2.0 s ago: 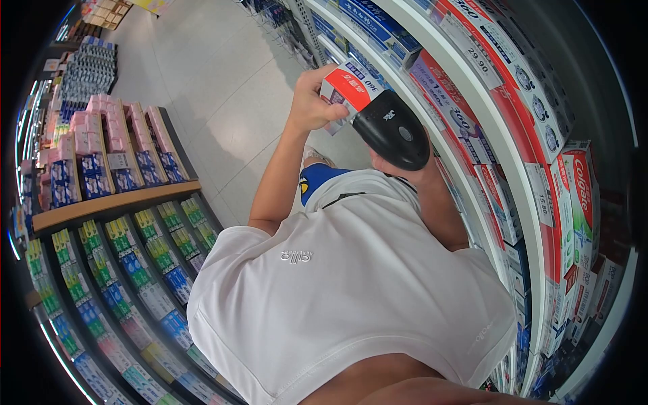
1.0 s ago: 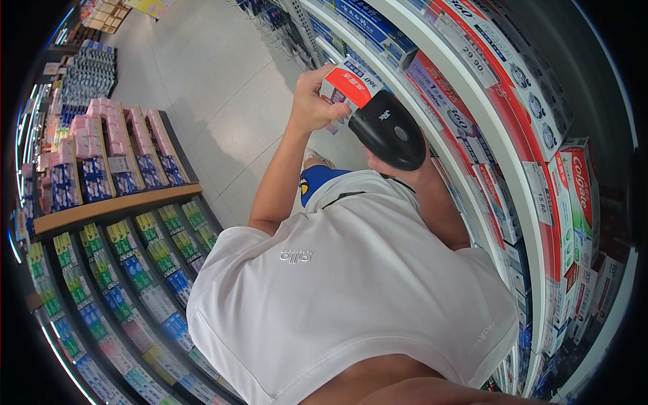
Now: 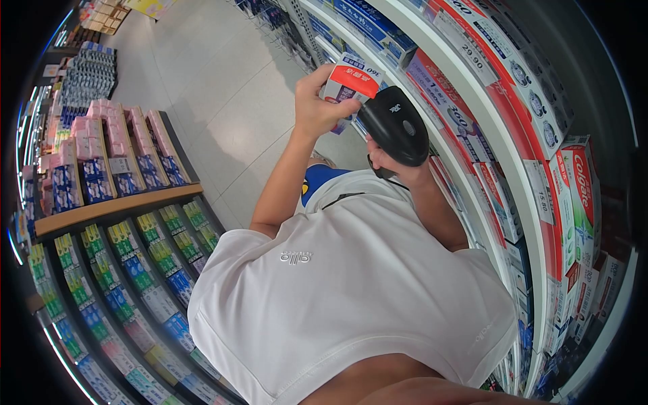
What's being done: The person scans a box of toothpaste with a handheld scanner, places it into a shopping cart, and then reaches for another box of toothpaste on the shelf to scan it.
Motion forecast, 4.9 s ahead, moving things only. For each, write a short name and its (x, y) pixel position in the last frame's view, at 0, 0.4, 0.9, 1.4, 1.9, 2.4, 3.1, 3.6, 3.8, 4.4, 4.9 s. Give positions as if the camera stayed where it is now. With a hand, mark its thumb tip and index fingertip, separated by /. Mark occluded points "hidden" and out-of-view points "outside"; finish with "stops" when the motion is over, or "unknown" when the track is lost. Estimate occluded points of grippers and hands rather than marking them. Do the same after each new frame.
red, white and purple Colgate 360 toothpaste box: (347, 90) (347, 88) (349, 82) (352, 79) (330, 86) (292, 73) (250, 54) (248, 54) (246, 55) (242, 57) (240, 55)
black handheld barcode scanner: (395, 128) (394, 125) (396, 121) (397, 116) (384, 107) (329, 75) (263, 48) (262, 51) (258, 54) (254, 55) (253, 50)
left hand: (358, 103)/(350, 75) (360, 99)/(341, 72) (362, 92)/(339, 65) (364, 86)/(341, 61) (324, 68)/(304, 42) (274, 41)/(281, 22) (245, 29)/(253, 20) (246, 32)/(253, 23) (247, 32)/(254, 23) (243, 34)/(249, 24) (238, 32)/(247, 23)
right hand: (372, 155)/(371, 127) (374, 152)/(371, 119) (377, 145)/(372, 119) (377, 138)/(373, 114) (366, 130)/(362, 111) (310, 100)/(314, 88) (246, 69)/(255, 63) (244, 71)/(253, 64) (240, 74)/(250, 63) (238, 75)/(246, 66) (235, 68)/(246, 63)

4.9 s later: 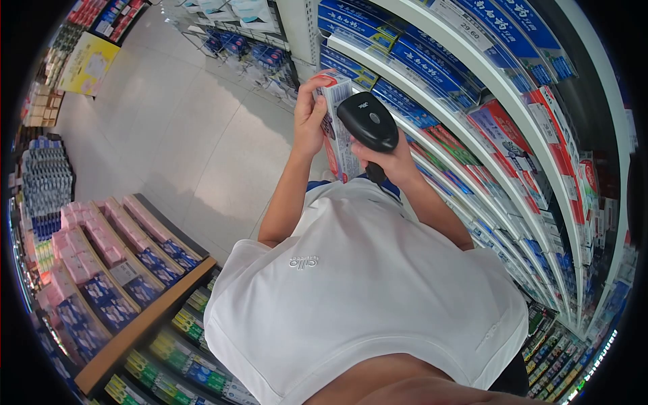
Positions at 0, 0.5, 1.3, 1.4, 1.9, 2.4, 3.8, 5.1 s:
red, white and purple Colgate 360 toothpaste box: (335, 127) (339, 126) (336, 125) (336, 125) (339, 124) (352, 122) (526, 253) (529, 321)
black handheld barcode scanner: (369, 124) (371, 124) (367, 122) (367, 122) (371, 121) (384, 121) (503, 265) (519, 330)
left hand: (324, 95)/(329, 82) (328, 94)/(333, 81) (326, 93)/(330, 78) (327, 94)/(329, 78) (328, 92)/(334, 79) (343, 90)/(349, 77) (548, 248)/(555, 248) (575, 348)/(574, 348)
right hand: (354, 149)/(356, 138) (359, 148)/(360, 140) (354, 149)/(356, 139) (355, 148)/(357, 138) (357, 147)/(359, 138) (369, 147)/(369, 133) (491, 262)/(502, 254) (523, 321)/(522, 324)

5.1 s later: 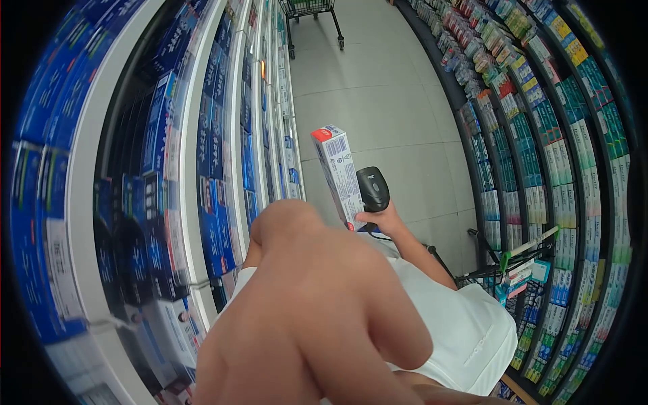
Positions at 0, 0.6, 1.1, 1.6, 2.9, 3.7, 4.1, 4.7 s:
red, white and purple Colgate 360 toothpaste box: (340, 176) (364, 30) outside outside outside outside stops
black handheld barcode scanner: (373, 190) (390, 42) (365, 2) outside outside outside outside outside
left hand: (289, 344)/(284, 300) outside outside outside outside outside outside outside
right hand: (356, 217)/(358, 193) (375, 53)/(377, 45) (355, 8)/(357, 6) outside outside outside outside outside

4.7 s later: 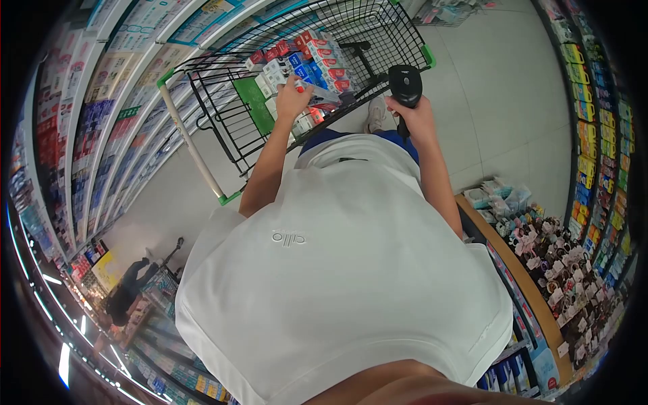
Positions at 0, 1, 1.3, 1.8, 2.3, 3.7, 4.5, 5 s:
red, white and purple Colgate 360 toothpaste box: (317, 92) (334, 97) (338, 102) (338, 100) (340, 100) (343, 94) (349, 90) (345, 95)
black handheld barcode scanner: (405, 87) (417, 86) (413, 88) (416, 89) (411, 85) (411, 89) (418, 86) (405, 74)
left hand: (310, 89)/(294, 77) (312, 85)/(314, 94) (321, 92)/(323, 94) (330, 95)/(322, 105) (337, 106)/(327, 114) (346, 95)/(333, 100) (350, 97)/(323, 95) (331, 112)/(323, 113)
right hand: (388, 101)/(391, 99) (402, 98)/(405, 97) (400, 100)/(401, 100) (402, 103)/(405, 103) (399, 99)/(401, 99) (398, 104)/(404, 104) (405, 99)/(410, 99) (394, 88)/(398, 88)

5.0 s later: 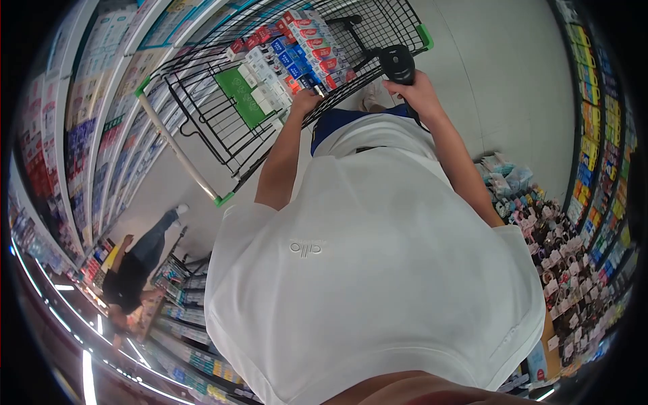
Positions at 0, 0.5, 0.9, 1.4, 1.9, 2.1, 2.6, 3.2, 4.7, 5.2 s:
red, white and purple Colgate 360 toothpaste box: (333, 82) (324, 87) (324, 87) (335, 81) (330, 84) (329, 80) (324, 85) (341, 57) (332, 65) (338, 79)
black handheld barcode scanner: (398, 66) (344, 43) (371, 48) (431, 55) (405, 44) (398, 41) (392, 38) (399, 26) (377, 35) (416, 36)
left hand: (320, 98)/(312, 99) (277, 140)/(270, 139) (303, 92)/(300, 93) (339, 82)/(324, 86) (329, 88)/(311, 92) (304, 97)/(300, 102) (281, 111)/(301, 77) (307, 104)/(329, 82) (337, 72)/(330, 50) (324, 87)/(347, 76)
right hand: (385, 83)/(390, 81) (342, 66)/(347, 64) (365, 68)/(369, 66) (417, 70)/(422, 68) (395, 63)/(399, 61) (388, 59)/(392, 57) (381, 76)/(369, 44) (367, 63)/(369, 27) (360, 58)/(369, 39) (395, 50)/(404, 40)

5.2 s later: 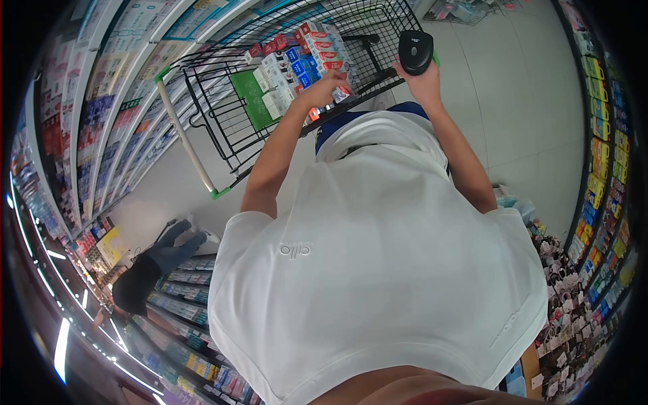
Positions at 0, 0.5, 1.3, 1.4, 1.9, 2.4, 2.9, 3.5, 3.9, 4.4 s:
red, white and purple Colgate 360 toothpaste box: (340, 91) (340, 92) (327, 99) (327, 99) (327, 99) (327, 99) hidden hidden hidden hidden
black handheld barcode scanner: (415, 53) (422, 59) (329, 91) (314, 103) (257, 169) (189, 227) (150, 210) (133, 195) (116, 206) (115, 194)
left hand: (327, 98)/(350, 90) (316, 108)/(334, 98) (276, 145)/(272, 138) (270, 157)/(267, 153) (255, 192)/(252, 191) (234, 235)/(235, 232) (192, 232)/(195, 230) (163, 214)/(166, 212) (149, 213)/(151, 212) (142, 196)/(144, 194)
right hand: (393, 65)/(404, 56) (403, 70)/(414, 61) (331, 111)/(333, 98) (318, 122)/(319, 108) (265, 188)/(265, 172) (198, 239)/(198, 232) (155, 218)/(155, 215) (137, 203)/(137, 199) (121, 213)/(121, 210) (120, 202)/(120, 199)

